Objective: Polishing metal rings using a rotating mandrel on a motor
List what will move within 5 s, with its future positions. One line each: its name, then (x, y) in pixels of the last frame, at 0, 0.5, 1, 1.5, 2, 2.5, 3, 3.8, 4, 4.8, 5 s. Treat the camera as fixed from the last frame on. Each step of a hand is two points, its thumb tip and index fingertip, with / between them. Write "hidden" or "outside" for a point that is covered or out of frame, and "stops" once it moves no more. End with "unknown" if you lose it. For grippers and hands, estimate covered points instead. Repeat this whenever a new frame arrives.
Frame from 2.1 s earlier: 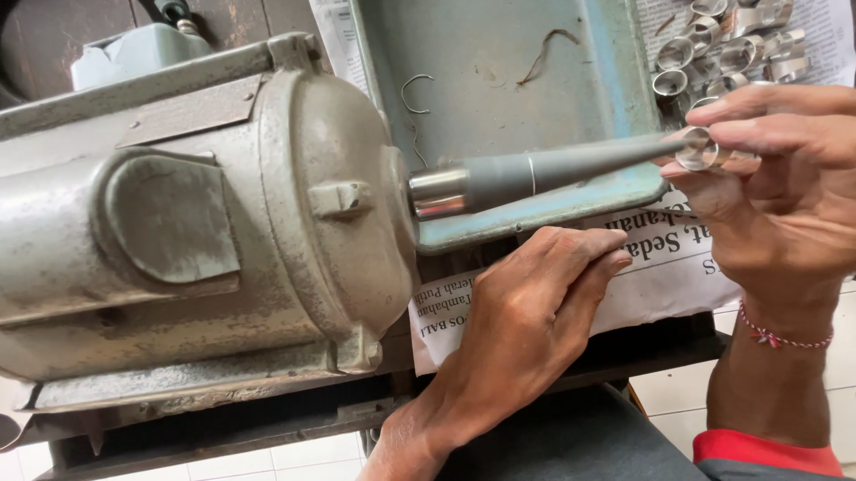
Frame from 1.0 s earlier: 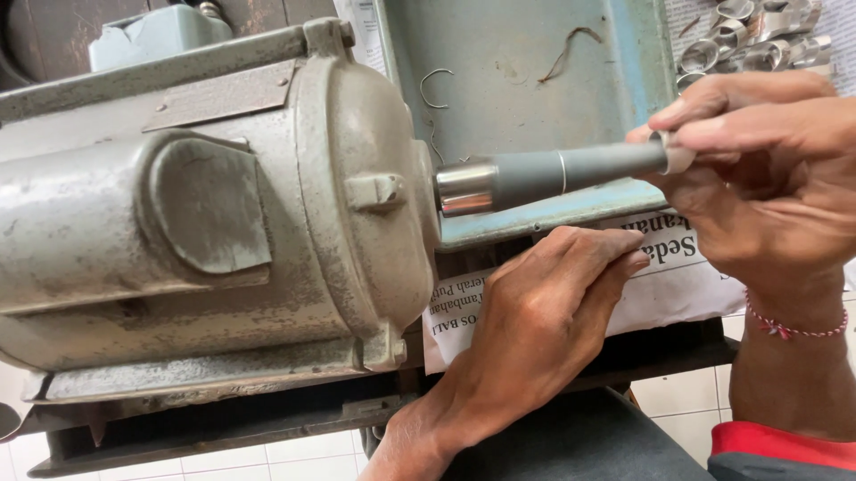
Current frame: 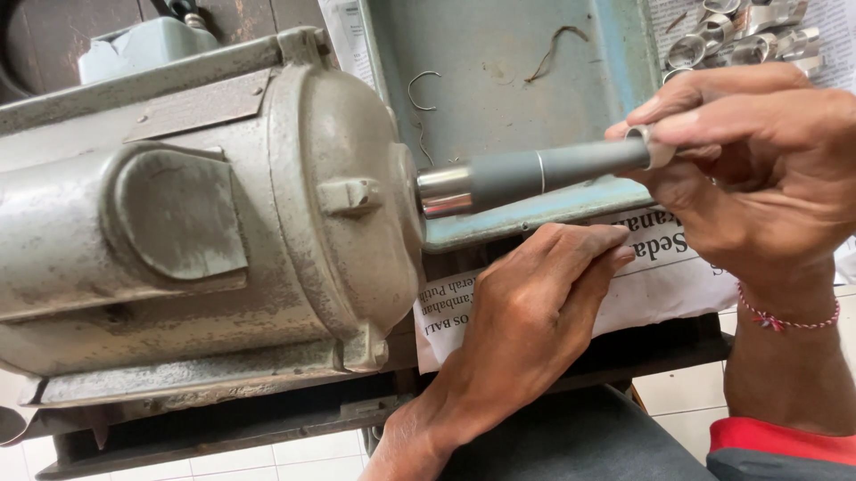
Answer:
wide silver ring: (651, 147) (648, 145) (654, 147) (656, 151) (657, 154) (656, 160) (649, 159) (659, 141) (653, 144) (664, 151) (672, 154)
right hand: (649, 150)/(677, 139) (646, 149)/(670, 137) (657, 154)/(694, 134) (648, 151)/(675, 147) (648, 154)/(674, 144) (642, 165)/(672, 147) (631, 167)/(680, 142) (649, 153)/(690, 125) (648, 160)/(670, 125) (656, 172)/(688, 133) (647, 167)/(666, 150)

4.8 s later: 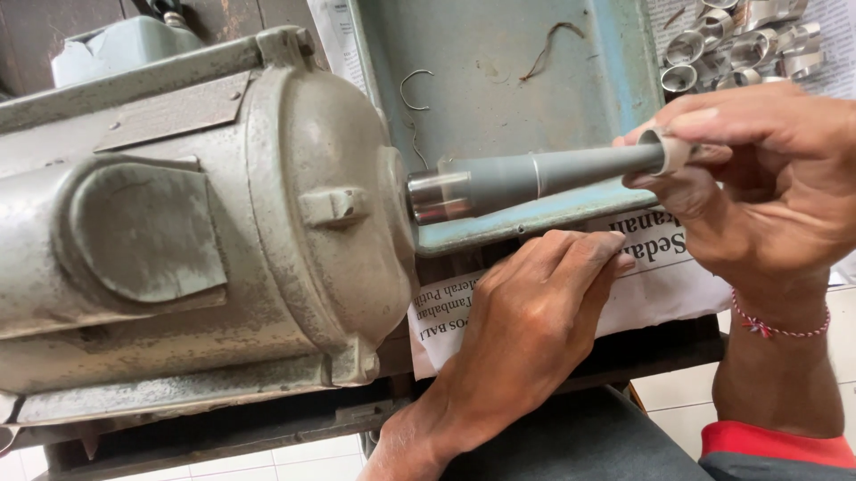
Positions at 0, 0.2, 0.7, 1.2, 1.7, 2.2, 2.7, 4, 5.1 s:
wide silver ring: (665, 152) (672, 154) (731, 185) (656, 237) (656, 237) (671, 231) (670, 228) (657, 254) (665, 255)
left hand: (628, 261)/(620, 243) (623, 262)/(621, 241) (637, 271)/(636, 228) (637, 281)/(631, 223) (640, 294)/(643, 245) (657, 301)/(669, 240) (627, 273)/(629, 252) (645, 294)/(666, 259) (671, 306)/(677, 267)
right hand: (657, 174)/(689, 133) (647, 168)/(666, 150) (709, 185)/(754, 171) (645, 254)/(695, 209) (657, 266)/(664, 201) (683, 259)/(676, 202) (706, 232)/(673, 219) (664, 269)/(649, 227) (649, 287)/(697, 226)

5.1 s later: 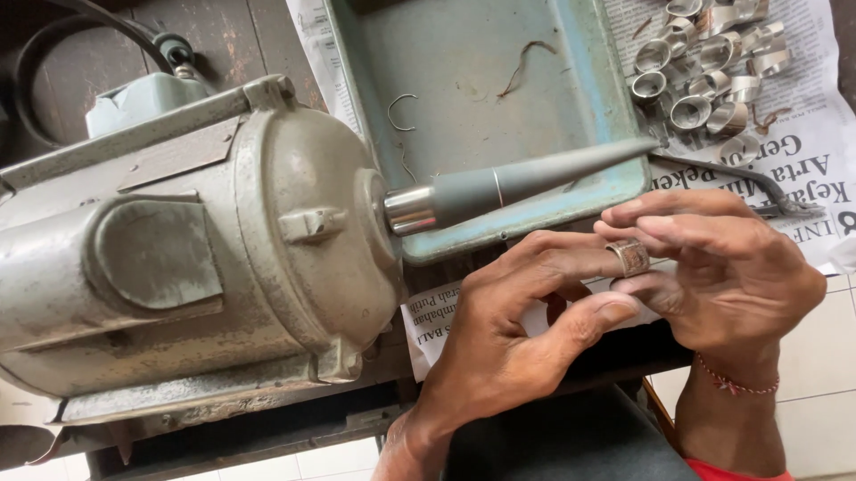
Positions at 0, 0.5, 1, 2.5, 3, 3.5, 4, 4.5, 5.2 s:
wide silver ring: (629, 257) (606, 262) (603, 259) (682, 145) (616, 167) (598, 173) stops
left hand: (630, 304)/(634, 268) (597, 282)/(596, 276) (591, 270)/(582, 248) (586, 262)/(594, 256) (583, 262)/(591, 259) stops
right hand: (622, 288)/(661, 228) (611, 292)/(633, 242) (632, 298)/(630, 239) (662, 166)/(682, 121) (601, 196)/(614, 140) (590, 201)/(603, 140) (581, 171)/(595, 132) (577, 188)/(598, 150) (582, 173)/(597, 134)

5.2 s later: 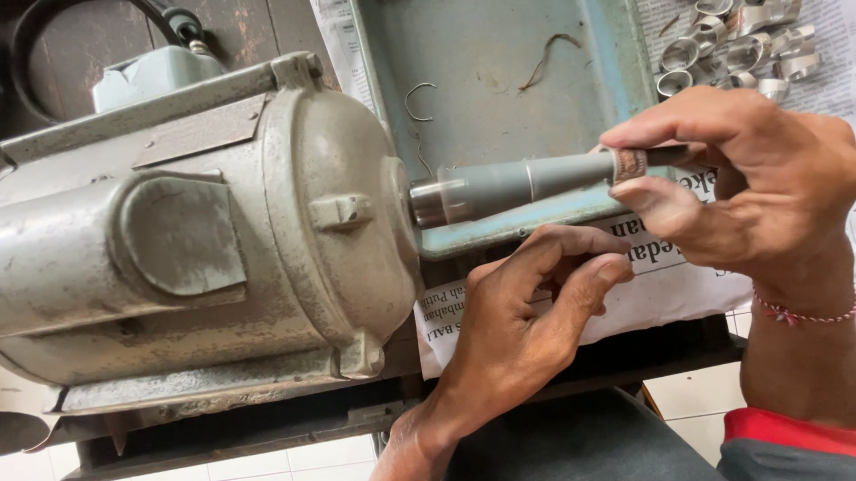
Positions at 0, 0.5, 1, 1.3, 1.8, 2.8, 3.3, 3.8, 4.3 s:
left hand: (613, 260)/(619, 261) (614, 266)/(621, 259) (617, 266)/(619, 255) (618, 268)/(618, 257) (621, 269)/(625, 254) (620, 271)/(626, 249) (625, 271)/(627, 249) stops
right hand: (612, 167)/(630, 127) (612, 191)/(649, 143) (613, 191)/(639, 137) (617, 174)/(628, 134) (616, 202)/(643, 143) (626, 192)/(643, 146) (622, 192)/(629, 134) (627, 194)/(624, 134) (622, 169)/(621, 134)

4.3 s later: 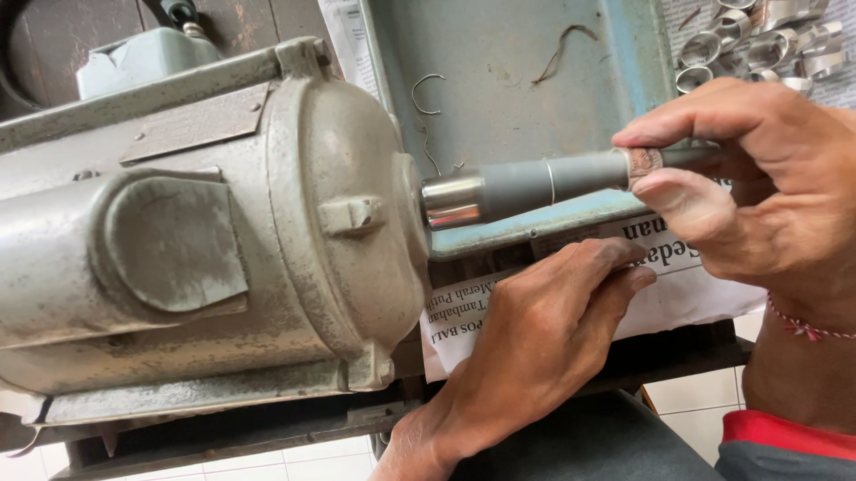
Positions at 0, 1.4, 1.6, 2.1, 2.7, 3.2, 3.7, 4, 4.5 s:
wide silver ring: (642, 166) (726, 144) (760, 136) (760, 146) (739, 152) (676, 171) (646, 172) (657, 167) (659, 163)
right hand: (643, 171)/(642, 133) (726, 157)/(759, 124) (780, 139)/(790, 105) (756, 165)/(780, 115) (669, 201)/(772, 125) (662, 190)/(667, 145) (641, 201)/(645, 138) (641, 187)/(642, 148) (642, 171)/(624, 165)

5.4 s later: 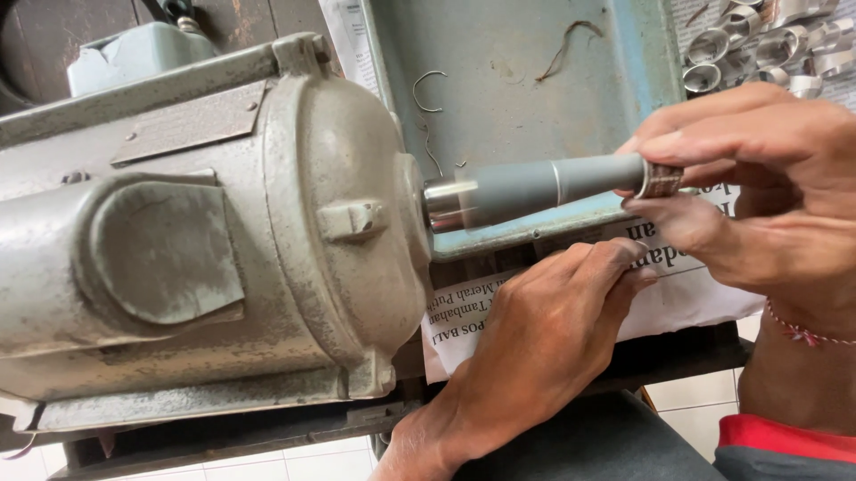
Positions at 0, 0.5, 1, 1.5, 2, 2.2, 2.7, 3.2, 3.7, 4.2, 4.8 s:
wide silver ring: (658, 179) (661, 176) (661, 173) (658, 170) (644, 180) (647, 180) (650, 167) (653, 166) (671, 173) (795, 181) (667, 259)
left hand: (650, 276)/(634, 266) (646, 278)/(639, 259) (651, 278)/(643, 258) (649, 277)/(643, 255) (642, 275)/(637, 264) (644, 276)/(635, 264) (643, 275)/(643, 255) (640, 274)/(639, 257) (645, 276)/(641, 254) (661, 289)/(656, 264) (659, 286)/(656, 249)
right hand: (646, 211)/(659, 147) (646, 205)/(687, 146) (644, 201)/(648, 146) (650, 190)/(647, 143) (658, 196)/(643, 159) (637, 198)/(668, 144) (638, 181)/(643, 143) (640, 186)/(660, 132) (652, 194)/(665, 149) (772, 192)/(797, 144) (686, 258)/(692, 262)

